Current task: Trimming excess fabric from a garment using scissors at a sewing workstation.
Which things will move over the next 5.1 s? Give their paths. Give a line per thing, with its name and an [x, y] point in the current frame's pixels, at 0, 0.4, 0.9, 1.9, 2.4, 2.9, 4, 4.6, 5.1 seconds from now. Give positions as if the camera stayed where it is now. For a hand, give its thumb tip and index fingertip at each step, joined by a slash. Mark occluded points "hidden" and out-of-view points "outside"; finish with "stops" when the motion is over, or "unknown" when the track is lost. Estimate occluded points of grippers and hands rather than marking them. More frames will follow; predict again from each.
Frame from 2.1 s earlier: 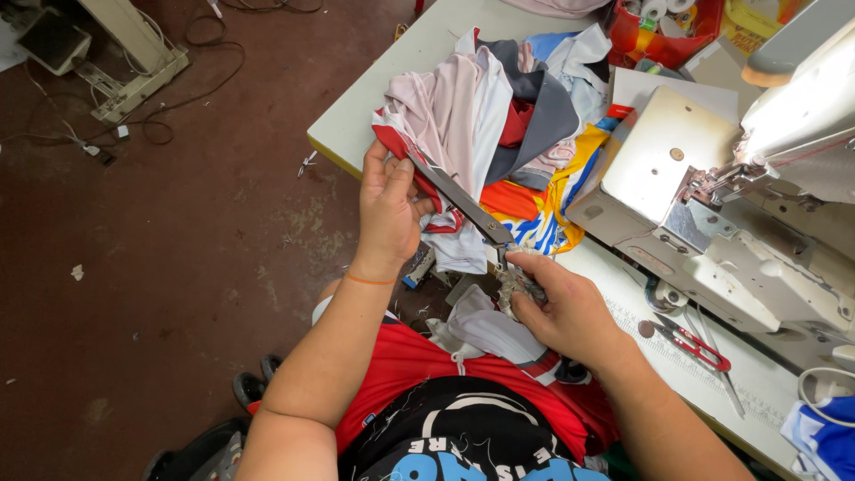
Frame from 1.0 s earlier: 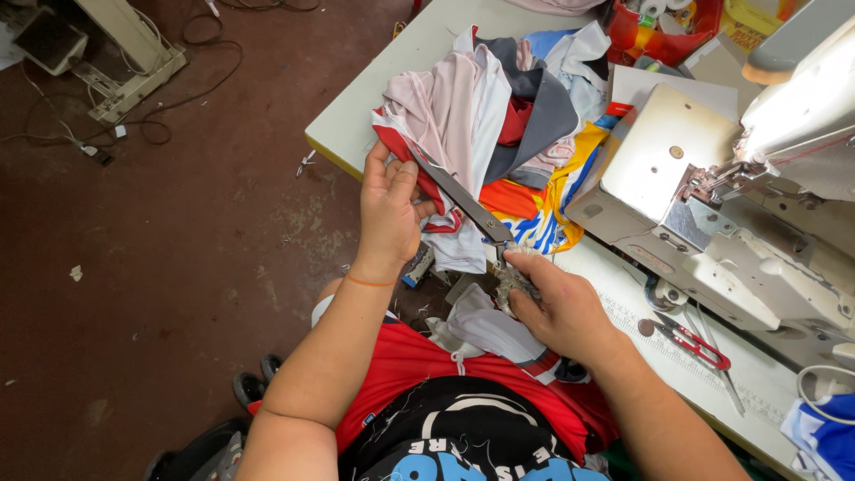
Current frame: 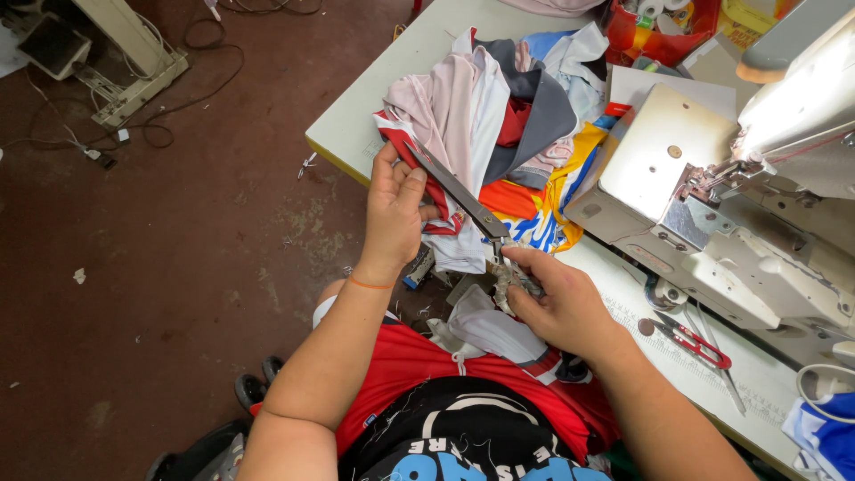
large tailor's scissors with cloth-wrapped handles: [494, 230] [493, 233] [516, 235] [496, 238] [558, 234] [580, 247] stops
pale pink jersey with grey cuffs and red trim: [461, 123] [462, 122] [461, 122] [463, 120] [453, 132] [479, 107] [501, 114] [490, 83] [487, 87]
left hand: [418, 173]/[405, 142] [420, 172]/[408, 139] [417, 172]/[406, 142] [430, 179]/[417, 144] [380, 108]/[373, 66] [461, 58]/[455, 57] [447, 185]/[435, 208] [502, 28]/[489, 35] unknown
right hand: [514, 293]/[509, 253] [517, 293]/[505, 257] [541, 301]/[534, 258] [521, 301]/[509, 250] [574, 304]/[587, 250] [588, 314]/[605, 262] [584, 318]/[622, 260] stops

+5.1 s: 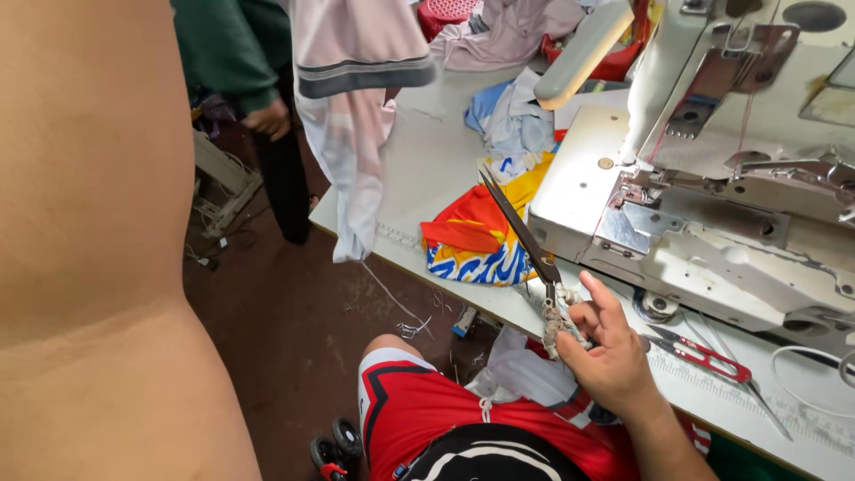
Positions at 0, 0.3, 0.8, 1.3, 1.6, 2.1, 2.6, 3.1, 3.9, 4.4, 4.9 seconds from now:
large tailor's scissors with cloth-wrapped handles: [545, 269] [546, 270] [536, 274] [544, 275] [567, 273] [582, 291] [541, 279] [498, 274] [475, 270] stops
pale pink jersey with grey cuffs and red trim: [418, 151] [416, 153] [412, 157] [403, 176] [397, 177] [399, 172] [380, 172] [386, 180] stops
right hand: [563, 339]/[586, 277] [563, 340]/[586, 279] [558, 343]/[572, 286] [562, 343]/[581, 287] [574, 342]/[593, 288] [570, 346]/[592, 293] [555, 338]/[557, 289] [529, 336]/[516, 284] [506, 329]/[490, 278] [499, 325]/[482, 275] [500, 330]/[483, 282]

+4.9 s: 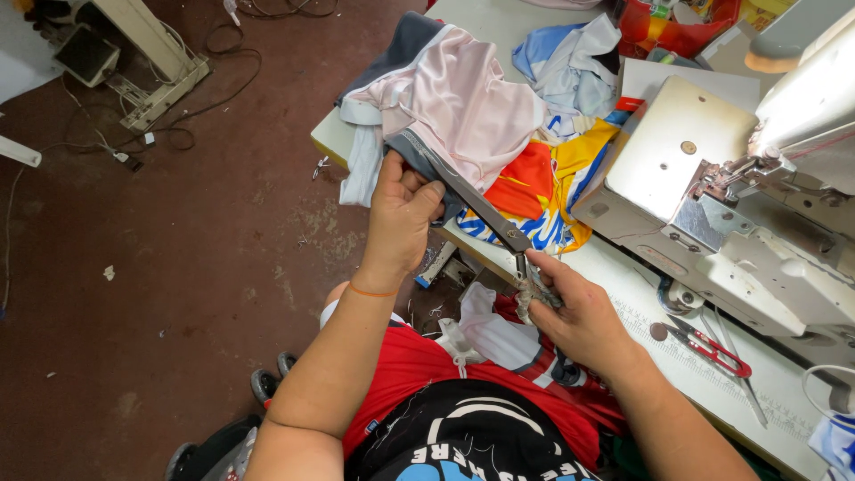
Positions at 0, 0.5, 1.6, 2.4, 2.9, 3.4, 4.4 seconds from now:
left hand: [444, 184]/[421, 142] [437, 175]/[417, 139] [442, 182]/[428, 156] [420, 163]/[415, 145] [434, 176]/[428, 160] [437, 179]/[430, 158] [433, 164]/[435, 155]

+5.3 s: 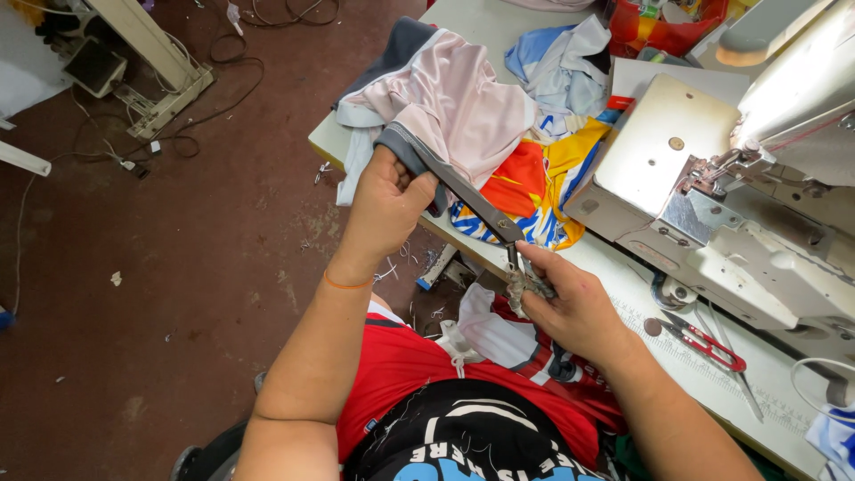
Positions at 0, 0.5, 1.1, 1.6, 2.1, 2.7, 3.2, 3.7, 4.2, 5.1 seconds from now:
large tailor's scissors with cloth-wrapped handles: [505, 228] [519, 220] [528, 225] [511, 236] [514, 237] [517, 237] [518, 227] [517, 223] [525, 233] [521, 231]
pale pink jersey with grey cuffs and red trim: [434, 103] [453, 105] [465, 103] [459, 104] [455, 103] [457, 105] [451, 103] stops
left hand: [433, 175]/[426, 153] [428, 117]/[425, 119] [445, 108]/[446, 105] [437, 115]/[438, 123] [429, 138]/[432, 134] [434, 142]/[440, 134] [445, 154]/[449, 135] [450, 155]/[450, 124] [448, 163]/[446, 115] [452, 163]/[454, 129]
right hand: [530, 292]/[520, 242] [539, 287]/[535, 237] [545, 291]/[543, 242] [533, 302]/[528, 253] [533, 305]/[530, 255] [536, 305]/[532, 256] [535, 296]/[531, 243] [534, 292]/[533, 239] [549, 304]/[543, 249] [542, 300]/[537, 249]

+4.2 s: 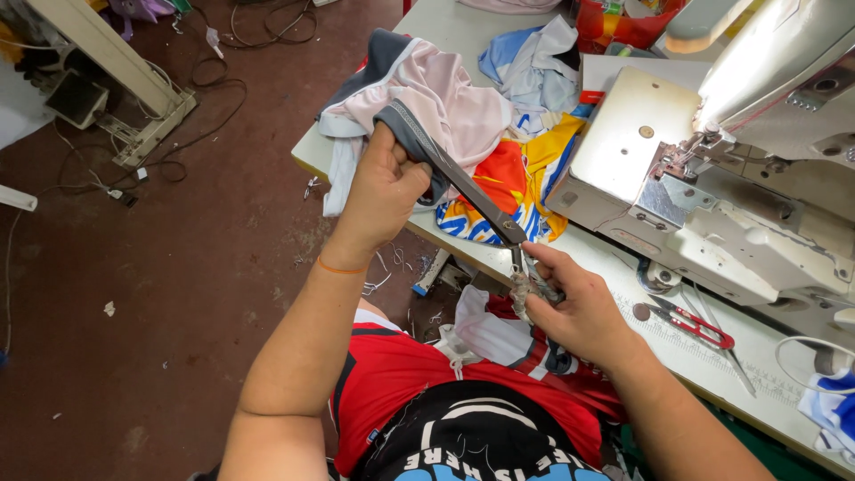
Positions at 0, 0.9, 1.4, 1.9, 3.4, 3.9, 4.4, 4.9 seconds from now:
large tailor's scissors with cloth-wrapped handles: [509, 230] [505, 228] [502, 237] [506, 229] [507, 227] [505, 231] [496, 244] [506, 236]
left hand: [428, 167]/[422, 120] [431, 166]/[430, 133] [410, 163]/[405, 143] [431, 170]/[428, 146] [447, 179]/[440, 150] [436, 168]/[431, 147] [377, 143]/[398, 149] [404, 148]/[403, 130]
right hand: [537, 297]/[527, 243] [531, 294]/[521, 244] [531, 298]/[518, 251] [533, 296]/[524, 246] [533, 293]/[524, 245] [535, 293]/[523, 248] [529, 302]/[517, 260] [535, 300]/[524, 253]

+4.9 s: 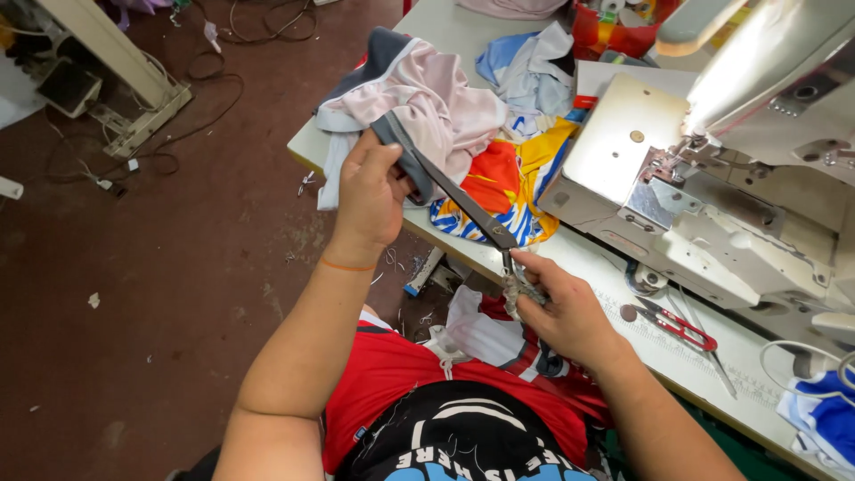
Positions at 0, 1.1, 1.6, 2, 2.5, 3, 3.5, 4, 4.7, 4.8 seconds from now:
large tailor's scissors with cloth-wrapped handles: [498, 235] [499, 226] [500, 231] [499, 229] [497, 231] [501, 237] [514, 236] [503, 245] [503, 254] [502, 253]
left hand: [400, 144]/[399, 126] [422, 164]/[425, 134] [427, 164]/[425, 136] [436, 174]/[433, 141] [427, 161]/[424, 143] [378, 136]/[396, 147] [403, 3]/[392, 25] [408, 139]/[416, 132] [404, 138]/[415, 143] [402, 137]/[413, 144]
right hand: [525, 299]/[515, 252] [522, 290]/[514, 243] [525, 293]/[516, 248] [521, 293]/[515, 245] [523, 293]/[513, 245] [529, 297]/[517, 253] [537, 301]/[528, 258] [532, 310]/[524, 255] [536, 321]/[532, 257] [535, 320]/[531, 256]

